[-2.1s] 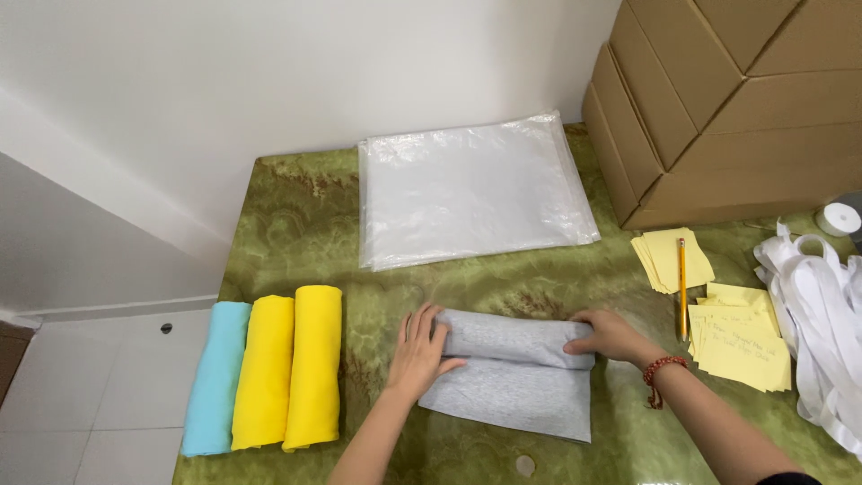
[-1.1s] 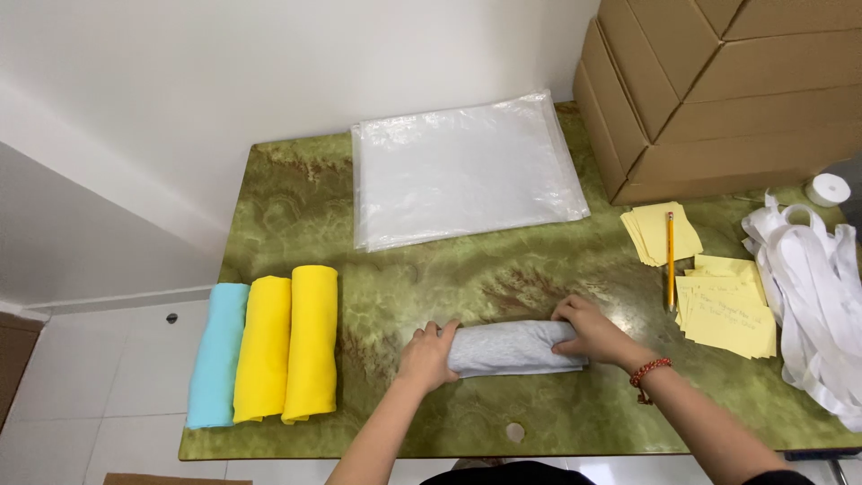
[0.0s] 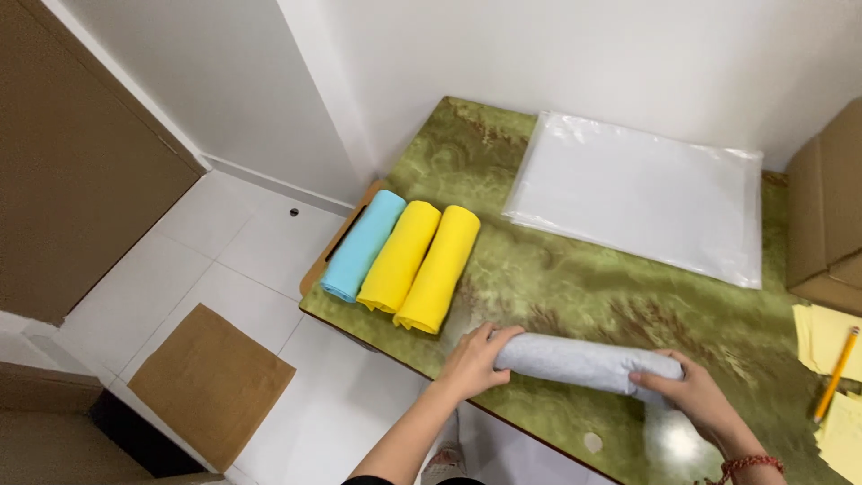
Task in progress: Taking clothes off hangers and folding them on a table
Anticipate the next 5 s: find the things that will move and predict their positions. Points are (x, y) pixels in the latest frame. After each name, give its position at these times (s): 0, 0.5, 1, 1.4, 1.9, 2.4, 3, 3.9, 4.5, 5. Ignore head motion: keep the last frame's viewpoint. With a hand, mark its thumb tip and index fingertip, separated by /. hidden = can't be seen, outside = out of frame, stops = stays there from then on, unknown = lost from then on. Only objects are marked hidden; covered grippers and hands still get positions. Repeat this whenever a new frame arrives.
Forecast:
light grey garment: (586, 365) (383, 230) (362, 225) (367, 235) hidden hidden hidden hidden hidden hidden
left hand: (506, 372)/(522, 332) (371, 287)/(357, 251) (352, 260)/(354, 250) (454, 250)/(461, 239) outside outside unknown
right hand: (632, 377)/(640, 365) (425, 191)/(436, 179) (418, 195)/(423, 174) (533, 225)/(529, 221) outside unknown

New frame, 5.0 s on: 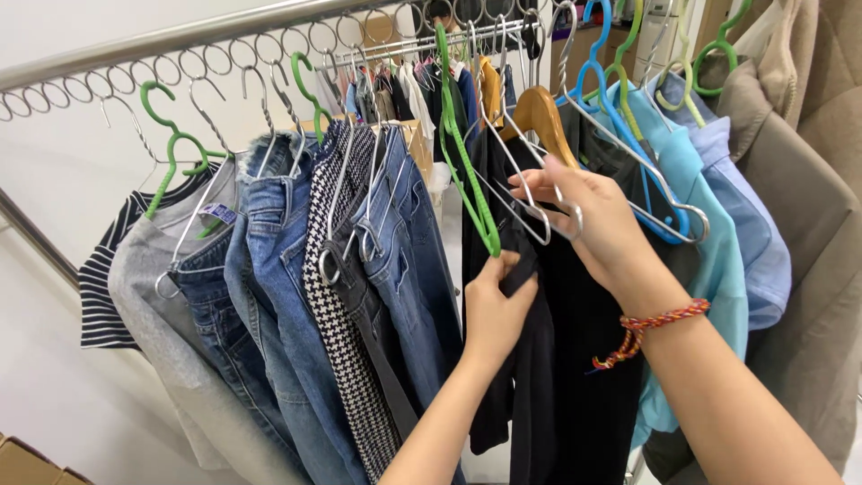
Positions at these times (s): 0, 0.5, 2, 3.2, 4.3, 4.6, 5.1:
black long-sleeved shirt: (519, 357) (524, 381) (558, 394) (554, 413) outside outside outside
silver wire hanger: (536, 164) (560, 157) (513, 187) (513, 187) hidden hidden hidden
silver wire hanger: (506, 182) (498, 193) (478, 179) (480, 178) hidden hidden hidden
left hand: (532, 277)/(527, 265) (532, 270)/(526, 254) (462, 194)/(478, 182) (462, 319)/(461, 296) outside outside unknown
right hand: (542, 158)/(521, 182) (642, 159)/(577, 197) (564, 304)/(530, 313) (580, 283)/(545, 284) outside outside outside

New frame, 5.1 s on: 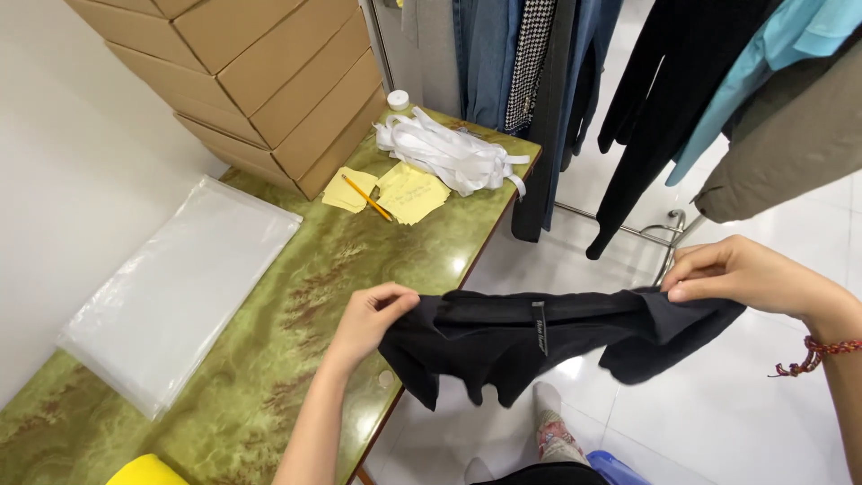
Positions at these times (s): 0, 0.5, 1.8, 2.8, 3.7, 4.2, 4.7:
black long-sleeved shirt: (539, 337) (543, 386) (564, 383) (555, 364) (559, 333) (597, 280) (594, 303)
left hand: (417, 298)/(421, 303) (417, 343)/(416, 346) (562, 320)/(579, 307) (495, 325)/(491, 323) (519, 356)/(497, 376) (515, 377)/(502, 380) (519, 393)/(506, 374)
right hand: (669, 295)/(665, 303) (676, 254)/(673, 282) (576, 318)/(584, 327) (581, 303)/(603, 267) (571, 237)/(595, 199) (620, 166)/(667, 141) (624, 169)/(677, 145)

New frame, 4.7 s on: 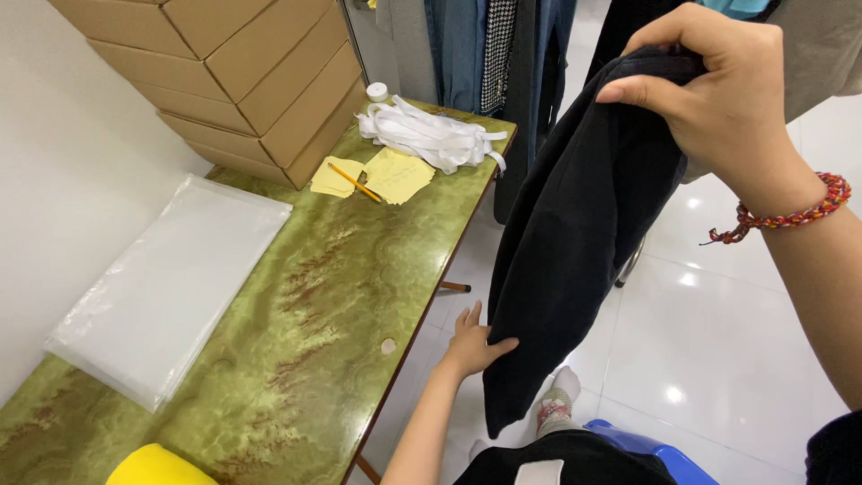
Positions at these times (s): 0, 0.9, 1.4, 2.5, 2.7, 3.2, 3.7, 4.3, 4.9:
black long-sleeved shirt: (579, 236) (580, 217) (514, 213) (365, 274) (320, 267) (250, 250) (233, 252) (226, 248) (219, 246)
left hand: (517, 342)/(503, 332) (476, 319)/(458, 299) (446, 354)/(452, 366) outside outside (162, 430)/(172, 433) (166, 393)/(176, 397) (168, 410)/(174, 414) (193, 279)/(218, 271)
right hand: (594, 89)/(636, 61) (600, 95)/(633, 71) (516, 119)/(522, 96) (274, 150)/(257, 143) (222, 140)/(206, 136) (186, 180)/(178, 178) (195, 203)/(187, 195) (178, 281)/(170, 265) (252, 271)/(255, 268)

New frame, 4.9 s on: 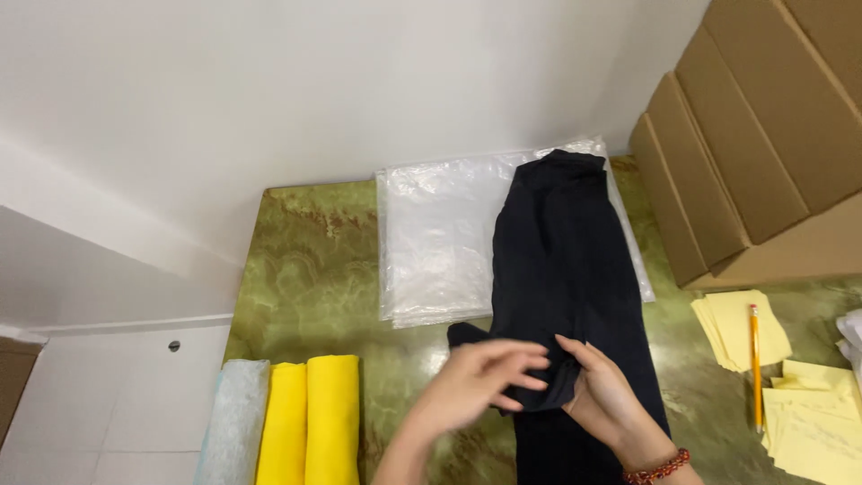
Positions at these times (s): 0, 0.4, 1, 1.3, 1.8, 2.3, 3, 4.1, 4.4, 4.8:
black long-sleeved shirt: (568, 310) (576, 316) (574, 334) (578, 340) (568, 342) (567, 351) (566, 365) (589, 398) (583, 394) (572, 325)
left hand: (528, 356)/(546, 352) (504, 297)/(499, 261) (502, 273)/(507, 248) (516, 280)/(515, 252) (487, 275)/(493, 263) (488, 284)/(479, 260) (558, 479)/outside outside (558, 439)/(554, 446) (533, 352)/(557, 369)
right hand: (557, 340)/(563, 347) (612, 393)/(638, 383) (643, 465)/(653, 405) (581, 444)/(591, 405) outside outside (621, 436)/(605, 428) outside outside (626, 350)/(615, 329)

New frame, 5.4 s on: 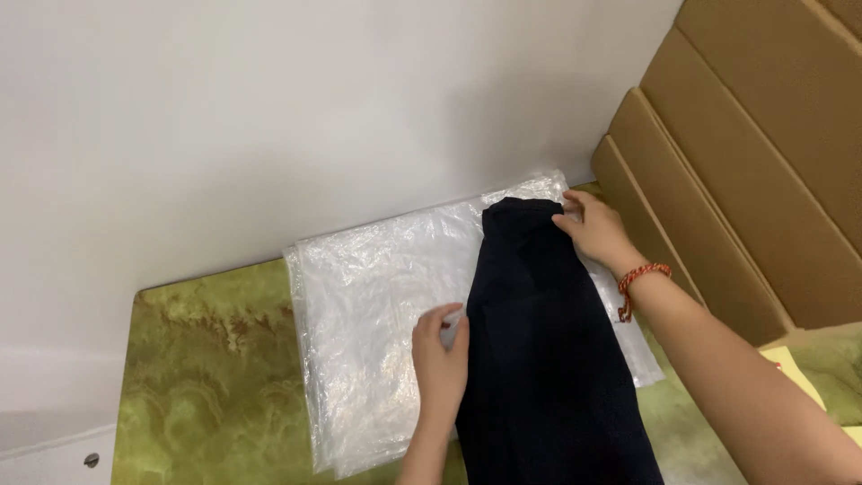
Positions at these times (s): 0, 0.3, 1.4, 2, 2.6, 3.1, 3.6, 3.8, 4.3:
black long-sleeved shirt: (545, 344) (538, 330) (541, 348) (548, 369) (560, 418) (564, 435) outside outside outside
left hand: (462, 320)/(463, 307) (487, 235)/(472, 218) (498, 258)/(485, 224) (508, 292)/(499, 249) (511, 373)/(511, 367) (501, 362)/(495, 321) (502, 451)/(467, 398) (509, 464)/(477, 412) outside
right hand: (555, 217)/(563, 193) (547, 215)/(551, 201) (549, 263)/(551, 245) (558, 277)/(562, 272) (583, 372)/(578, 349) (575, 353)/(571, 328) (585, 442)/(602, 428) (565, 445)/(557, 365) outside

